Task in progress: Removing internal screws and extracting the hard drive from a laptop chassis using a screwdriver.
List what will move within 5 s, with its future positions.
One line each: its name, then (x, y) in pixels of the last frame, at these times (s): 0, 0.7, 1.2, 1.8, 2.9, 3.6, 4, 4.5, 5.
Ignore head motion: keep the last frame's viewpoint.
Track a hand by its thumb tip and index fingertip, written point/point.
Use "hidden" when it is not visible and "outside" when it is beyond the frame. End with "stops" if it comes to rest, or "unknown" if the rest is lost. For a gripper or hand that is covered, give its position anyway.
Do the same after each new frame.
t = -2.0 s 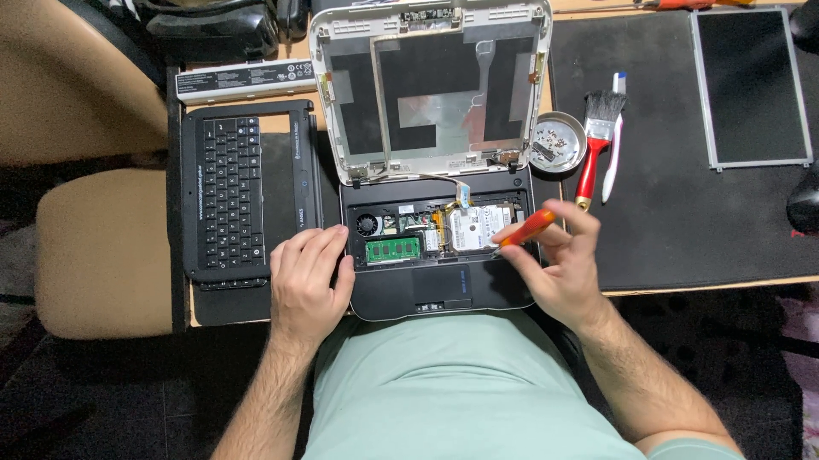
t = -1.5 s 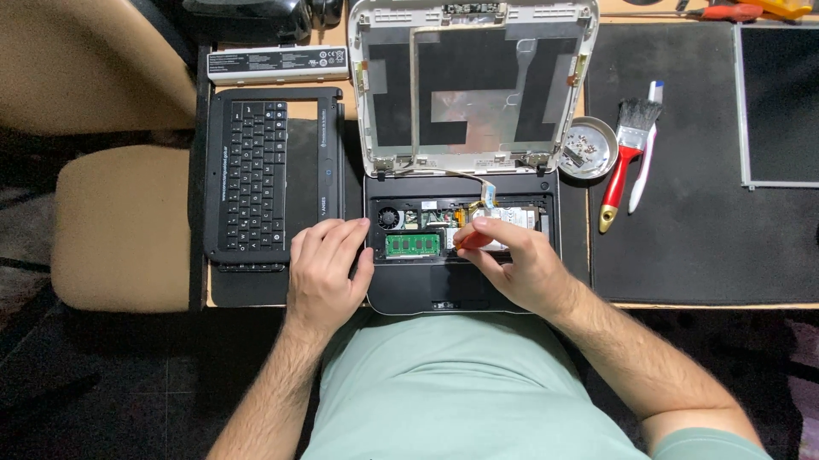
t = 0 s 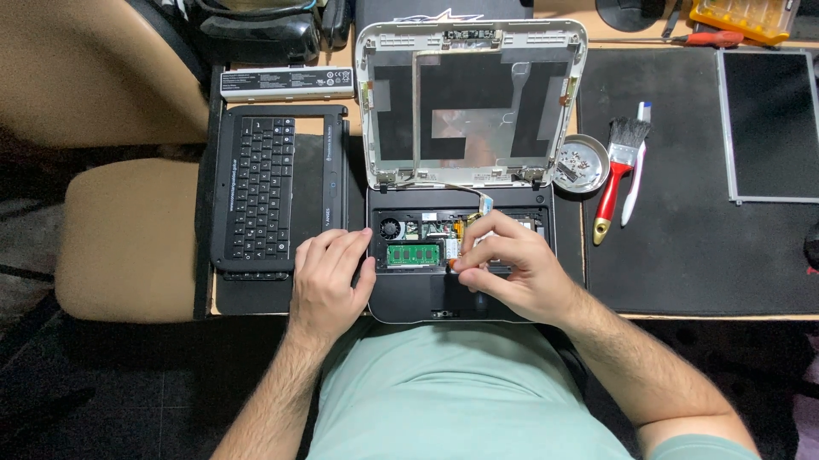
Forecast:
red and orange screwdriver: (454, 264) (461, 258) (458, 259) (463, 255) (461, 256) (453, 255) (464, 244) (516, 210) (640, 153)
right hand: (462, 270)/(455, 268) (459, 267)/(442, 249) (457, 260)/(443, 260) (451, 269)/(440, 244) (451, 262)/(442, 252) (446, 266)/(436, 249) (452, 256)/(436, 234) (535, 198)/(522, 182) (611, 148)/(608, 152)

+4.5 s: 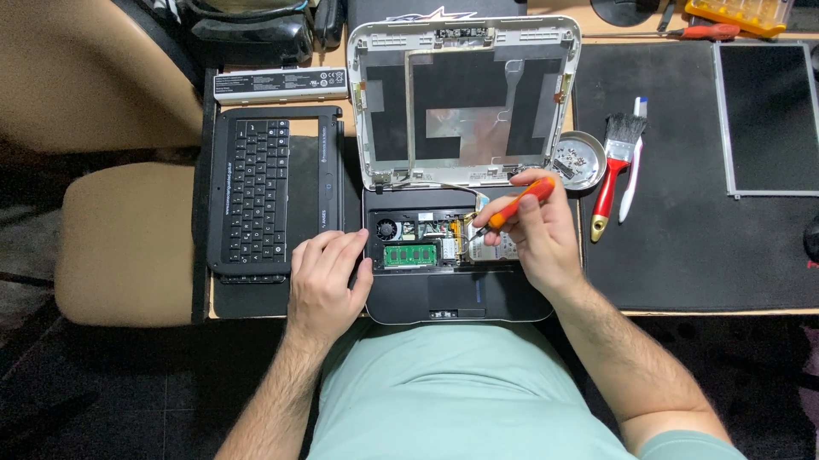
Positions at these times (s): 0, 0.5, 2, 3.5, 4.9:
red and orange screwdriver: (512, 208) (636, 148) (377, 253) (369, 256) (368, 253)
right hand: (531, 196)/(518, 180) (606, 144)/(604, 148) (378, 257)/(360, 238) (363, 260)/(360, 265) (366, 253)/(358, 266)

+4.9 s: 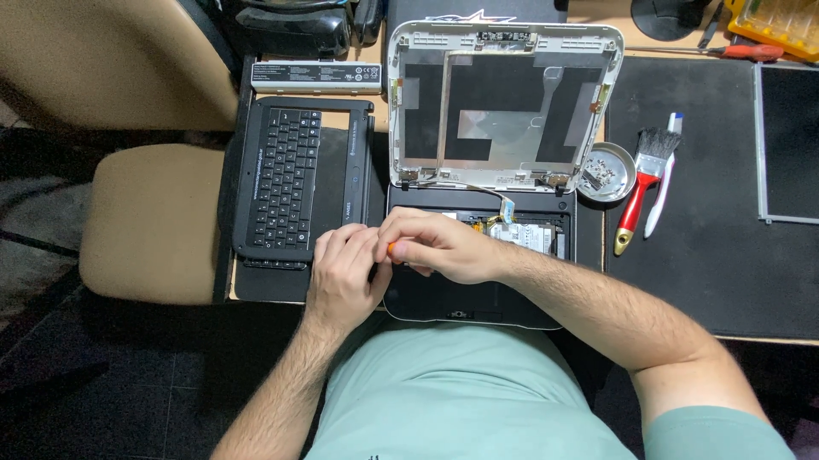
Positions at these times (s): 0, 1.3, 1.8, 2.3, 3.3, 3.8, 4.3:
red and orange screwdriver: (393, 249) (396, 240) (406, 223) (404, 230) (655, 135) (668, 132) (687, 154)
left hand: (389, 256)/(387, 239) (388, 255)/(388, 240) (387, 253)/(390, 235) (388, 254)/(391, 234) (385, 254)/(387, 229) (386, 254)/(387, 229) (379, 246)/(382, 222)
right hand: (390, 249)/(381, 262) (385, 253)/(373, 248) (397, 231)/(380, 229) (392, 240)/(381, 235) (626, 139)/(634, 138) (647, 130)/(652, 136) (663, 155)/(649, 158)

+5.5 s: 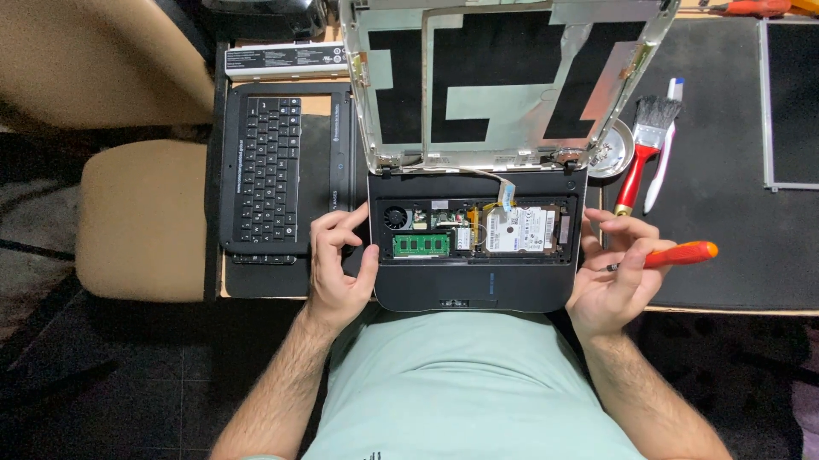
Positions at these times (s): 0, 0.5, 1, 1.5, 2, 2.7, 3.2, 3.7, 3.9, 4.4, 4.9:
red and orange screwdriver: (665, 257) (679, 237) (662, 226) (652, 229) (520, 170) (491, 187) (486, 191) (495, 193) (487, 192) (491, 189) (484, 189)
left hand: (372, 246)/(357, 246) (382, 246)/(365, 248) (380, 243)/(373, 243) (377, 242)/(379, 237) (379, 241)/(379, 233) (380, 242)/(381, 234) (376, 254)/(379, 234) (383, 252)/(385, 228) stops
right hand: (642, 245)/(628, 243) (659, 233)/(640, 239) (634, 223)/(625, 230) (609, 225)/(618, 236) (504, 193)/(498, 148) (484, 195)/(475, 164) (498, 186)/(464, 177) (489, 198)/(485, 178) (495, 183)/(469, 190) (494, 187)/(476, 174) (489, 185)/(466, 191)

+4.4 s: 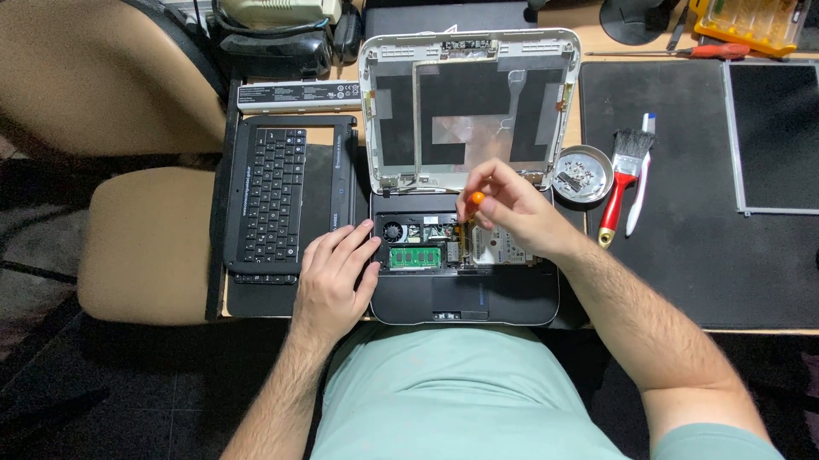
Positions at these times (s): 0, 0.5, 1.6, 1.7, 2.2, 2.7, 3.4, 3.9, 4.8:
right hand: (478, 199)/(462, 188) (473, 197)/(453, 204) (477, 192)/(455, 202) (483, 187)/(451, 191) (472, 200)/(456, 193) (465, 218)/(453, 183) (465, 199)/(459, 182) (470, 193)/(463, 178) (471, 212)/(458, 207)

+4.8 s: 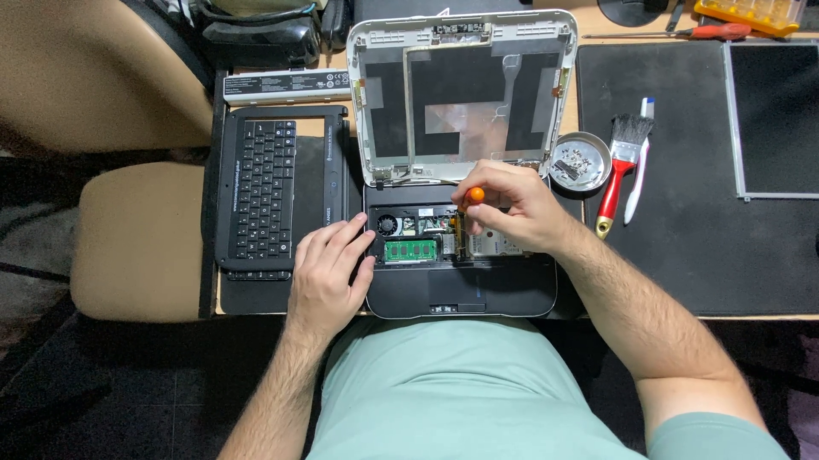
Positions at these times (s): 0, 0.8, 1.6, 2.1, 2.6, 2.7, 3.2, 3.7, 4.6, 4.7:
red and orange screwdriver: (473, 197) (474, 203) (470, 188) (468, 194) (471, 185) (473, 184) (629, 126) (628, 134) (563, 188) (558, 190)
left hand: (371, 255)/(373, 234) (371, 255)/(373, 234) (437, 268)/(441, 244) (471, 270)/(466, 247) (472, 268)/(471, 243) (473, 270)/(471, 243) (463, 266)/(472, 241) (458, 267)/(466, 244) (457, 266)/(462, 258) (457, 266)/(462, 258)
right hand: (467, 204)/(453, 200) (471, 203)/(464, 186) (470, 191)/(450, 183) (460, 209)/(446, 173) (469, 186)/(449, 169) (472, 187)/(451, 169) (645, 120)/(634, 109) (600, 137)/(597, 141) (540, 200)/(550, 184) (542, 204)/(550, 172)

